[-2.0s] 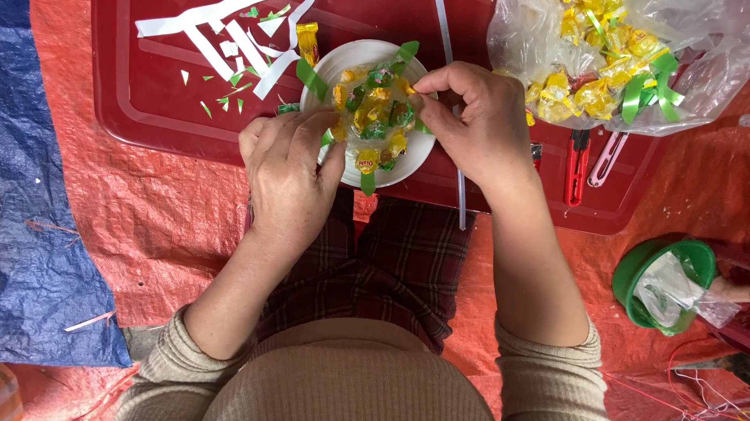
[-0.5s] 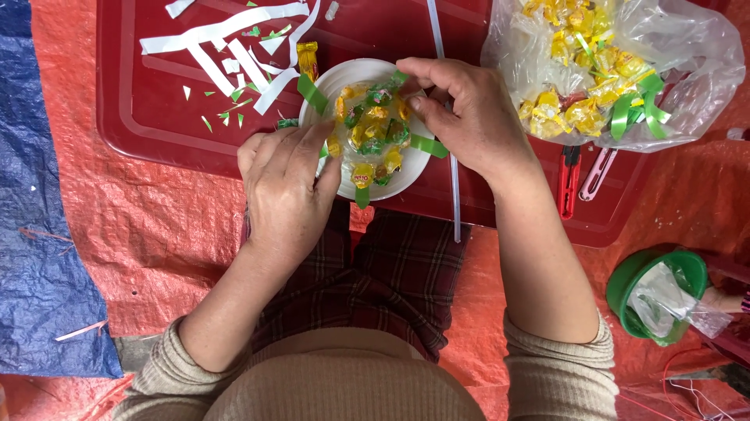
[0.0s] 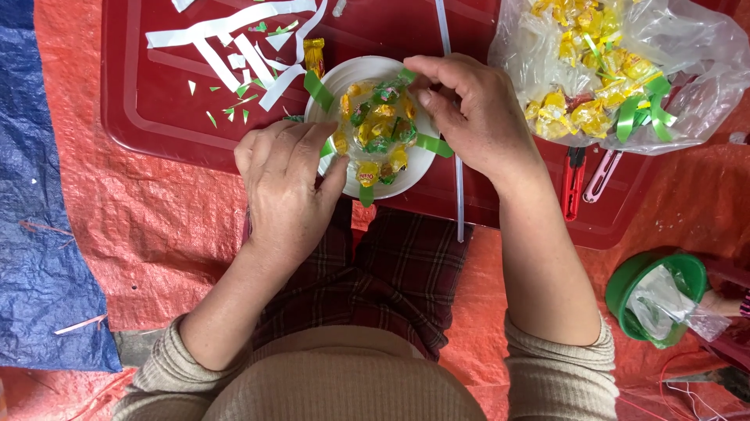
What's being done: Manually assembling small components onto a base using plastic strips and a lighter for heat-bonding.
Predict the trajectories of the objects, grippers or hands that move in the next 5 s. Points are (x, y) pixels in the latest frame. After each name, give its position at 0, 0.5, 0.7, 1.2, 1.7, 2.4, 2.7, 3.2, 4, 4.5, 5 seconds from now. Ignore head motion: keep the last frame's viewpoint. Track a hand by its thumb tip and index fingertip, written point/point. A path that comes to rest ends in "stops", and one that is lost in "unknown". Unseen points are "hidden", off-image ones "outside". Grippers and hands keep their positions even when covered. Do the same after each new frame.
left hand: (344, 155)/(331, 124) (344, 146)/(331, 126) (344, 146)/(333, 118) (342, 150)/(335, 125) (341, 143)/(340, 125) (342, 142)/(341, 120) (343, 147)/(338, 119) (366, 176)/(345, 158) (359, 157)/(344, 149) (353, 155)/(337, 144) (361, 151)/(351, 143)
right hand: (423, 99)/(408, 64) (430, 101)/(418, 72) (446, 101)/(441, 73) (450, 109)/(449, 91) (438, 113)/(436, 97) (441, 103)/(443, 83) (453, 129)/(461, 101) (391, 195)/(407, 177) (378, 178)/(394, 164) (376, 176)/(390, 165) (376, 175)/(387, 165)

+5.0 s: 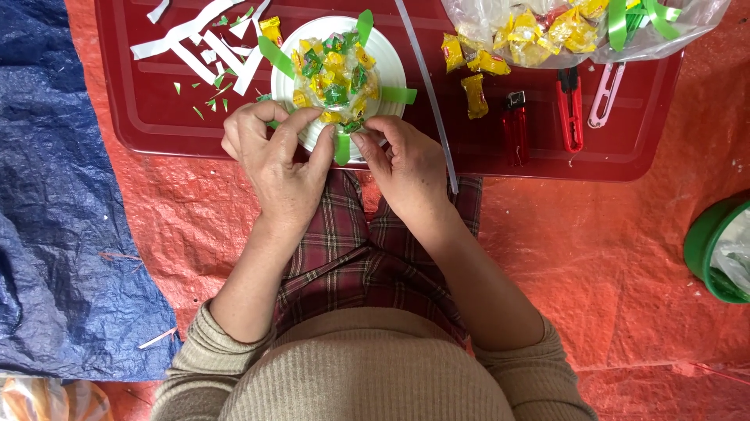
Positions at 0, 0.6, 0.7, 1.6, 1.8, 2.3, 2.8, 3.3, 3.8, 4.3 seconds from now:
left hand: (336, 116)/(321, 107) (332, 113)/(315, 107) (330, 112)/(315, 107) (336, 123)/(312, 115) (339, 126)/(319, 116) (329, 136)/(294, 115) (263, 121)/(228, 78) (223, 88)/(232, 38) (258, 66)/(255, 25) (268, 75)/(244, 33)
right hand: (355, 137)/(366, 127) (355, 137)/(366, 129) (355, 137)/(364, 130) (357, 139)/(375, 125) (358, 136)/(374, 128) (357, 139)/(376, 128) (389, 152)/(396, 148) (409, 160)/(408, 134) (420, 143)/(418, 120) (437, 120)/(431, 105)

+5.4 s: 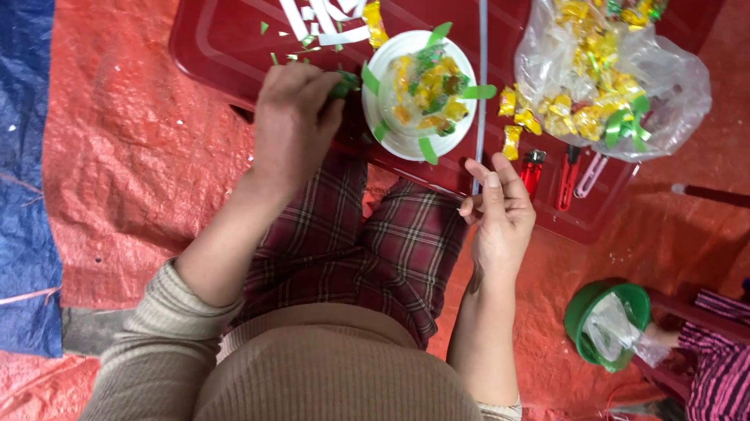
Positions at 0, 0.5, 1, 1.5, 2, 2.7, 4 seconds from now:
green wrapped candy: (345, 84) (332, 87) (323, 91) stops
left hand: (337, 91)/(345, 79) (321, 100)/(331, 71) (346, 119)/(350, 94) (360, 127)/(378, 108) (357, 126)/(375, 114) (393, 134)/(395, 115) (400, 136)/(398, 115)
right hand: (496, 178)/(495, 157) (453, 188)/(462, 166) (417, 179)/(425, 163) (405, 154)/(391, 136) (399, 163)/(398, 139) (404, 168)/(410, 134) (438, 162)/(478, 80)

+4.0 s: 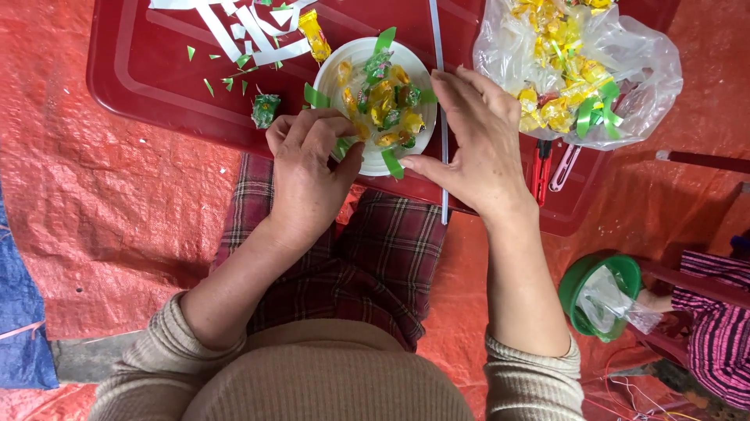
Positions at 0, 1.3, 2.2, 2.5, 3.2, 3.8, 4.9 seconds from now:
left hand: (358, 148)/(350, 128) (358, 148)/(353, 127) (356, 148)/(359, 132) (351, 148)/(355, 134) (354, 147)/(355, 131) (348, 141)/(337, 104) (353, 150)/(352, 74)
right hand: (401, 170)/(432, 79) (387, 152)/(410, 87) (388, 147)/(408, 87) (392, 151)/(408, 86) (393, 151)/(408, 88) (382, 148)/(405, 81) (373, 149)/(398, 80)

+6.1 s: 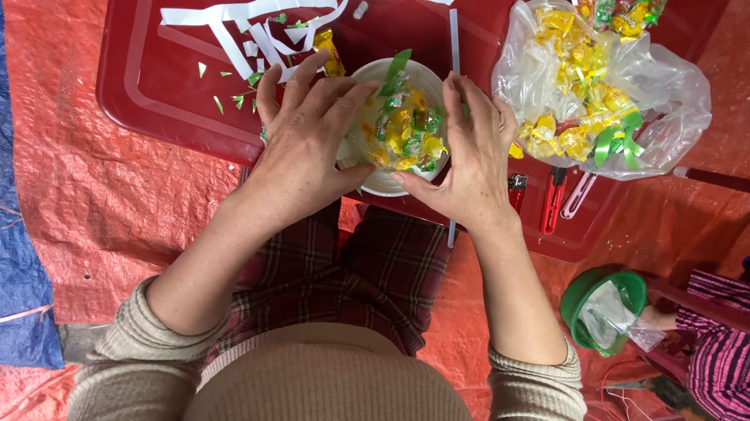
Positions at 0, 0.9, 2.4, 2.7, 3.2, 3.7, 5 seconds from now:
white plate with candy-covered cup and green ribbons: (394, 126) (391, 121) (385, 133) (385, 132) (385, 130) (381, 129) (385, 109)
left hand: (363, 169)/(370, 87) (359, 173)/(363, 64) (347, 102)/(352, 100) (346, 102)/(349, 104) (338, 99)/(352, 108) (333, 97)/(358, 101) (319, 35)/(334, 19)
right hand: (383, 177)/(445, 80) (393, 189)/(462, 98) (389, 190)/(461, 113) (380, 186)/(459, 104) (383, 185)/(458, 106) (384, 185)/(459, 104) (397, 186)/(477, 111)

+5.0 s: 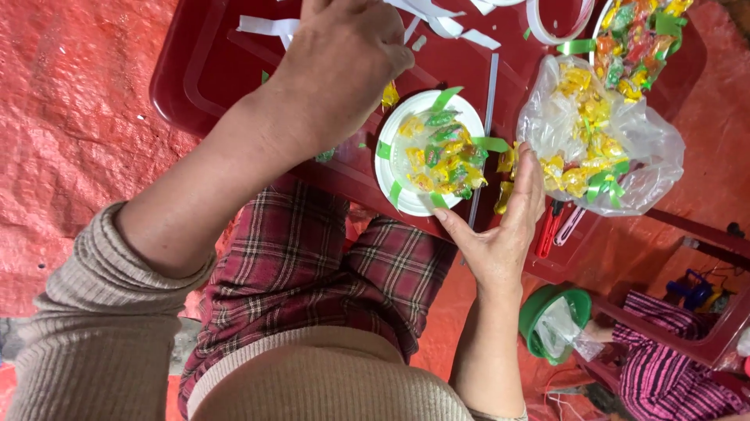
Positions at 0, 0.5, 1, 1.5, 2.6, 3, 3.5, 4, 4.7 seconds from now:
green wrapped candy: (325, 154) (325, 154) (325, 154) (365, 134) (387, 135) (410, 156) stops
yellow wrapped candy: (504, 196) (504, 196) (504, 196) (504, 196) (504, 196) (503, 173) (533, 228) (513, 194) (479, 154)
left hand: (396, 65)/(413, 53) (344, 108)/(374, 86) (344, 151)/(349, 112) (329, 116)/(342, 102) (331, 111)/(341, 102) (332, 127)/(339, 112) (365, 221)/(372, 210) (442, 261)/(460, 240) (390, 226)/(409, 204)
right hand: (431, 210)/(526, 155) (447, 220)/(541, 174) (540, 234)/(547, 224) (535, 244)/(544, 239) (492, 182)/(511, 179) (488, 166)/(498, 171) (541, 234)/(516, 205) (516, 206)/(523, 199) (564, 166)/(569, 159)

